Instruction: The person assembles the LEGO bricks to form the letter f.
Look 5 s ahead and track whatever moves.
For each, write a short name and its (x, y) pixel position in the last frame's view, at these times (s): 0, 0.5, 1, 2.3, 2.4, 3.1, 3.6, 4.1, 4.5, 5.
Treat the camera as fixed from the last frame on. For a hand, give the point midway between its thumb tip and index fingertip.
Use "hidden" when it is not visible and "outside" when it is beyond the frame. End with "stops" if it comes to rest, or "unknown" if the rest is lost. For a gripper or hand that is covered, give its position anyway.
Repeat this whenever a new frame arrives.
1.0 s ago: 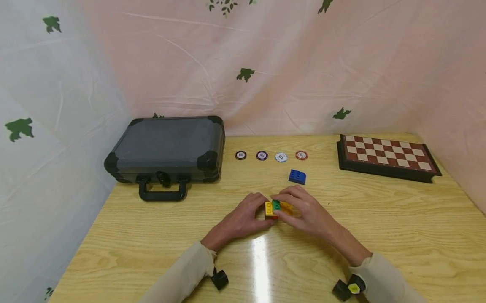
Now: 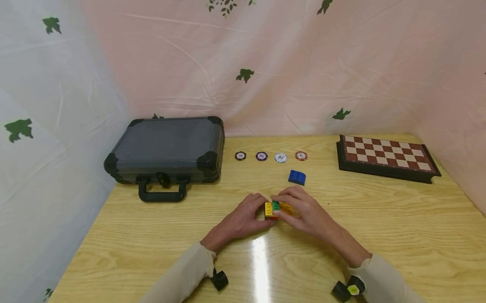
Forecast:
right hand: (274, 207) (274, 207) (274, 207) (273, 206) (273, 206) (280, 201) (289, 194) (300, 183) (303, 177) (303, 176)

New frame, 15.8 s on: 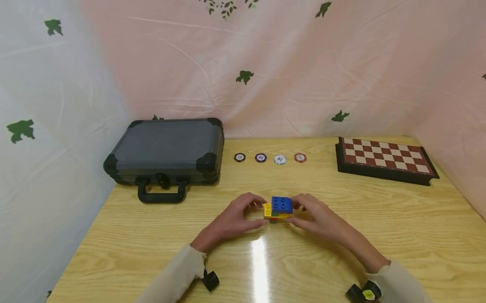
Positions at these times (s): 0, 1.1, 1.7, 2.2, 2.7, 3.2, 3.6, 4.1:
blue curved LEGO brick: (282, 205) (281, 191) (282, 182) (281, 180) (279, 181) stops
small green LEGO brick: hidden (275, 201) (275, 190) stops
yellow, red and green LEGO stack: (273, 215) (275, 208) (275, 200) stops
left hand: (268, 213) (266, 202) (268, 194) stops
right hand: (288, 213) (288, 204) (287, 196) stops

